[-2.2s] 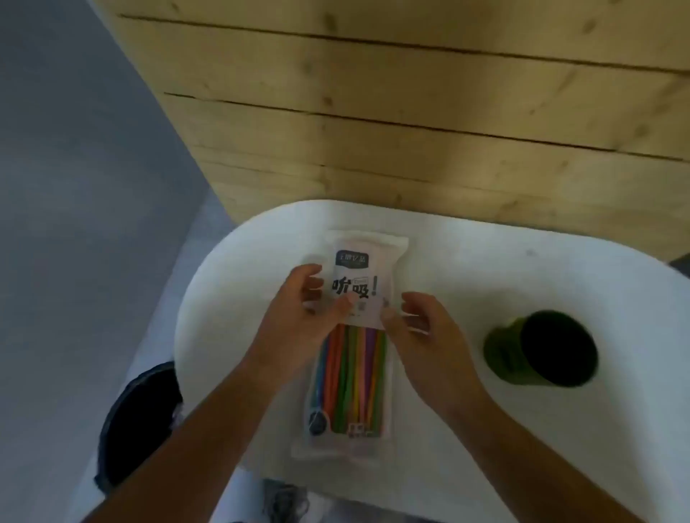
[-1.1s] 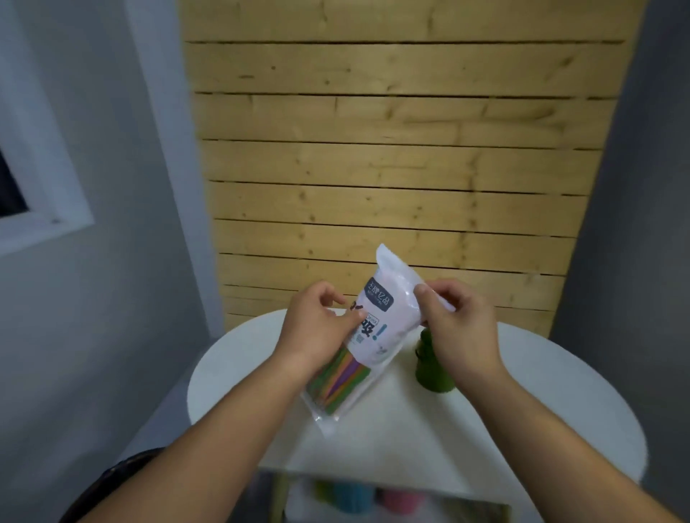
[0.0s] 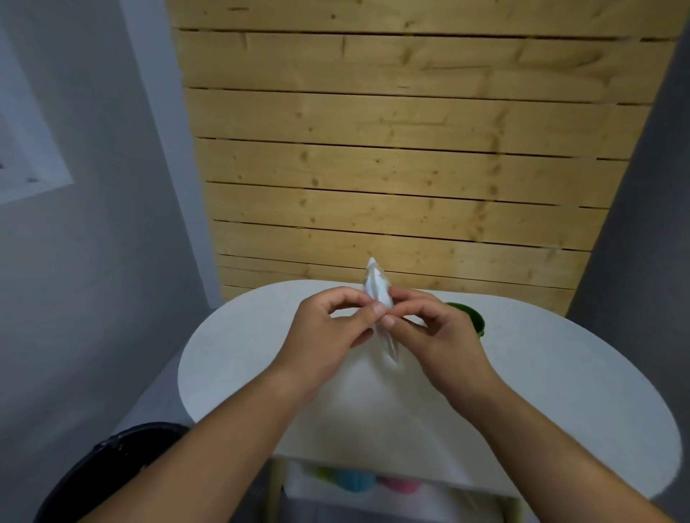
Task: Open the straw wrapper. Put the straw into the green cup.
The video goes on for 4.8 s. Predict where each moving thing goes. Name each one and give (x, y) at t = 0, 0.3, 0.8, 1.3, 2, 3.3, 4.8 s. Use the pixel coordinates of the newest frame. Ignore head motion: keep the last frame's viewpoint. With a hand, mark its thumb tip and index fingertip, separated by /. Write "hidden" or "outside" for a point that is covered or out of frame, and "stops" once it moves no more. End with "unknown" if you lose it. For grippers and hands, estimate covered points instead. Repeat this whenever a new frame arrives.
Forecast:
white plastic straw package: (379, 313) (383, 314) (383, 315) (388, 308) (348, 305) (299, 297) (293, 307)
left hand: (381, 305)/(379, 310) (380, 310)/(383, 310) (379, 312)/(385, 321) (387, 315)/(385, 325) (328, 275)/(362, 281) (358, 288)/(358, 281) (347, 288)/(340, 282)
right hand: (385, 323)/(383, 316) (388, 320)/(386, 319) (386, 319)/(386, 326) (398, 308)/(403, 275) (428, 305)/(405, 296) (439, 290)/(430, 301) (451, 280)/(432, 282)

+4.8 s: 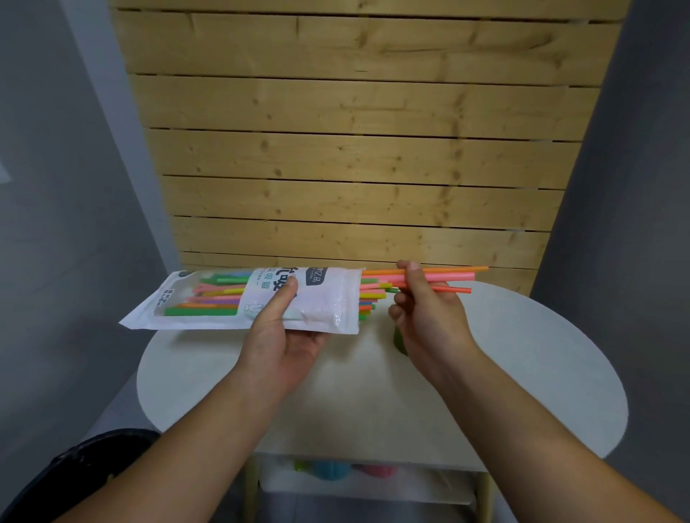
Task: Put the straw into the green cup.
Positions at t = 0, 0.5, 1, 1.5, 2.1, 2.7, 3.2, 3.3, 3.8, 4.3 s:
white plastic straw package: (250, 300) (253, 303) (268, 300) (274, 300) (284, 296) (276, 297) (263, 295) (264, 294) (262, 296) (257, 299)
bunch of orange, pink and red straws: (394, 278) (483, 273) (507, 277) (478, 280) (493, 278) stops
bunch of green, blue and pink straws: hidden hidden hidden hidden (411, 296) (410, 290) (412, 282) (413, 281) (413, 271) (446, 268)
left hand: (304, 277)/(300, 272) (309, 281)/(304, 280) (324, 283)/(318, 279) (329, 288)/(329, 281) (340, 290)/(339, 278) (331, 286)/(328, 275) (313, 277)/(310, 267) (314, 277)/(311, 268) (313, 278)/(310, 269) (313, 280)/(309, 273)
right hand: (409, 264)/(392, 267) (500, 251)/(484, 257) (505, 255)/(493, 266) (446, 284)/(461, 275) (415, 292)/(411, 301) (424, 295)/(421, 290) (432, 276)/(416, 289) (418, 273)/(401, 293) (433, 263)/(417, 270) (470, 253)/(462, 260)

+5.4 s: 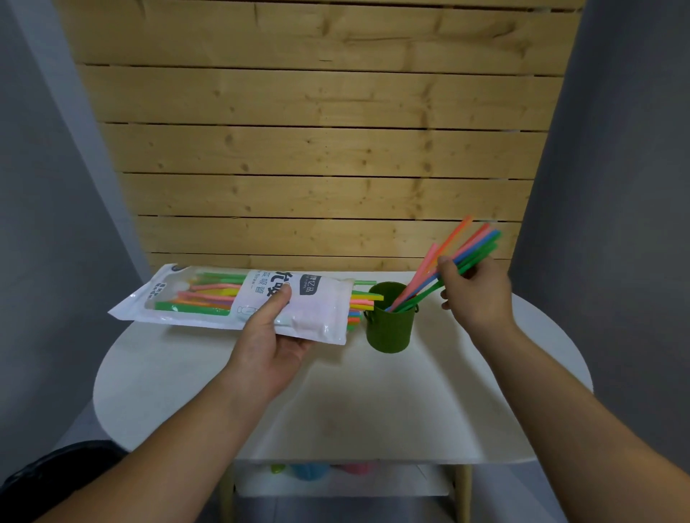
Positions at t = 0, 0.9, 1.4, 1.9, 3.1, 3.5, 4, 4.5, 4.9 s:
white plastic straw package: (237, 302) (235, 296) (243, 290) (233, 299) (224, 299) (217, 301) (200, 304) (215, 303) (250, 312)
bunch of yellow, orange, pink and green straws: hidden hidden (374, 305) (368, 292) (366, 278) (393, 269) (441, 263) (488, 269) (515, 275)
left hand: (298, 285)/(295, 278) (294, 284)/(292, 273) (302, 287)/(300, 272) (293, 283)/(289, 274) (281, 280)/(279, 272) (276, 279)/(274, 273) (260, 277)/(258, 272) (276, 280)/(271, 275) (314, 294)/(305, 287)
right hand: (445, 255)/(445, 265) (422, 285)/(435, 284) (377, 290)/(374, 296) (389, 288)/(386, 284) (386, 265)/(369, 280) (422, 252)/(408, 264) (486, 249)/(473, 256) (532, 252)/(523, 264) (560, 253)/(548, 270)

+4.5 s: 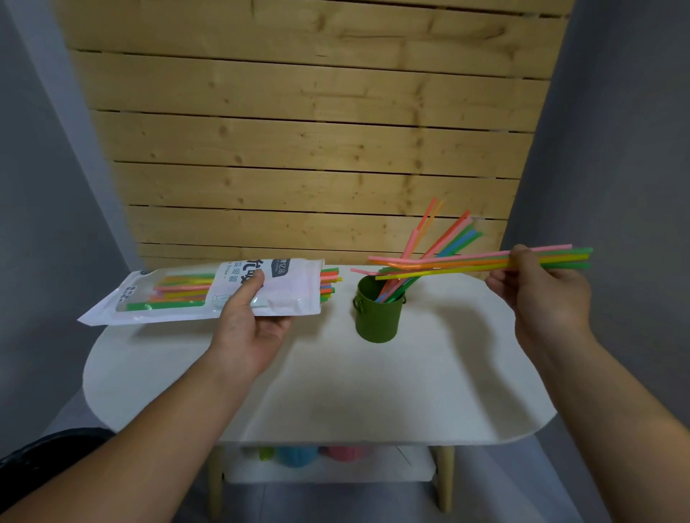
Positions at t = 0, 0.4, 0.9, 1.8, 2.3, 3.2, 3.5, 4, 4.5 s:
white plastic straw package: (211, 291) (245, 300) (244, 302) (233, 298) (228, 295) (216, 292) (214, 290) (220, 293) (197, 298)
bunch of yellow, orange, pink and green straws: (477, 262) (502, 268) (479, 266) (425, 262) stops
bunch of red, green, yellow and pink straws: hidden hidden hidden hidden (354, 293) (358, 275) (354, 273) (358, 273) (408, 264)
left hand: (272, 269)/(266, 265) (309, 284)/(299, 277) (308, 287)/(299, 279) (295, 284)/(291, 275) (292, 280)/(288, 272) (280, 273)/(272, 266) (276, 270)/(269, 264) (281, 271)/(276, 265) (261, 273)/(256, 268)
right hand: (518, 247)/(509, 258) (544, 248)/(533, 263) (509, 240)/(494, 260) (418, 254)/(421, 256) (378, 275)/(377, 293) (389, 272)/(382, 272) (370, 272)/(363, 287) (366, 259)/(358, 267) (455, 244)/(441, 243)

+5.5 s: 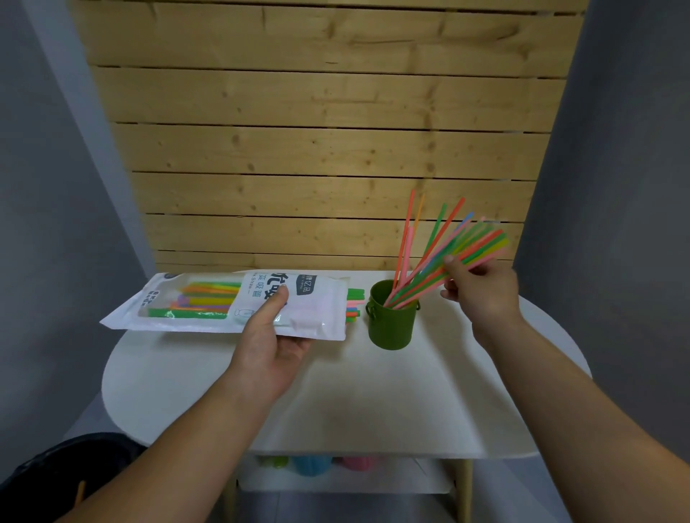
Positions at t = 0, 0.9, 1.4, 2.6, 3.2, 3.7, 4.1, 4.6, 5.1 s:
white plastic straw package: (234, 304) (236, 302) (238, 301) (229, 302) (206, 313) (231, 310) (231, 309) (231, 306) (236, 304)
bunch of mostly green straws with yellow and pink: hidden (363, 299) (365, 297) (371, 277) (428, 274) (466, 280) (443, 274) (428, 268) (432, 264)
left hand: (295, 286)/(291, 277) (299, 286)/(293, 275) (300, 287)/(295, 276) (287, 282)/(282, 275) (272, 287)/(264, 280) (298, 290)/(287, 284) (295, 291)/(288, 283) (292, 288)/(286, 279) (298, 287)/(290, 277)
right hand: (450, 258)/(446, 264) (385, 286)/(379, 301) (377, 295)/(373, 295) (387, 264)/(376, 268) (477, 256)/(464, 256) (495, 259)/(483, 267) (451, 252)/(444, 260) (429, 267)/(443, 266) (378, 304)/(373, 313)

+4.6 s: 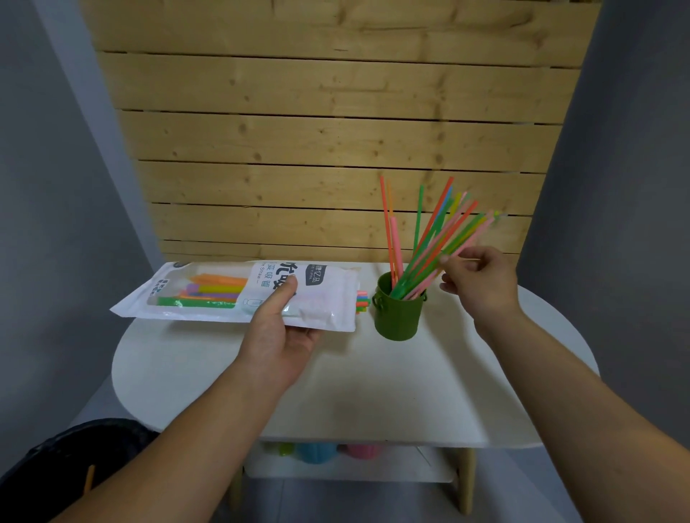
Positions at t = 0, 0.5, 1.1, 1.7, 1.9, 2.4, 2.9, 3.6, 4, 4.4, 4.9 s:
white plastic straw package: (243, 293) (249, 291) (249, 291) (238, 290) (242, 291) (240, 292) (222, 296) (235, 295) (235, 294) (244, 295) (243, 293)
bunch of green straws and one orange straw: hidden (373, 305) (372, 310) (374, 298) (379, 296) (391, 275) (445, 266) (470, 260) (482, 255) (458, 263) (452, 265)
left hand: (304, 277)/(297, 268) (311, 275)/(301, 266) (313, 277)/(306, 266) (303, 273)/(296, 267) (305, 274)/(297, 268) (300, 274)/(293, 269) (289, 276)/(279, 269) (303, 280)/(295, 272) (302, 279)/(294, 271) (310, 282)/(305, 274) (307, 278)/(301, 269)
right hand: (442, 258)/(455, 257) (391, 294)/(385, 302) (372, 306)/(374, 303) (384, 291)/(385, 291) (371, 294)/(371, 292) (416, 262)/(407, 264) (513, 243)/(502, 247) (518, 229)/(507, 232) (537, 221)/(525, 225) (481, 234)/(474, 241) (470, 245)/(464, 247)

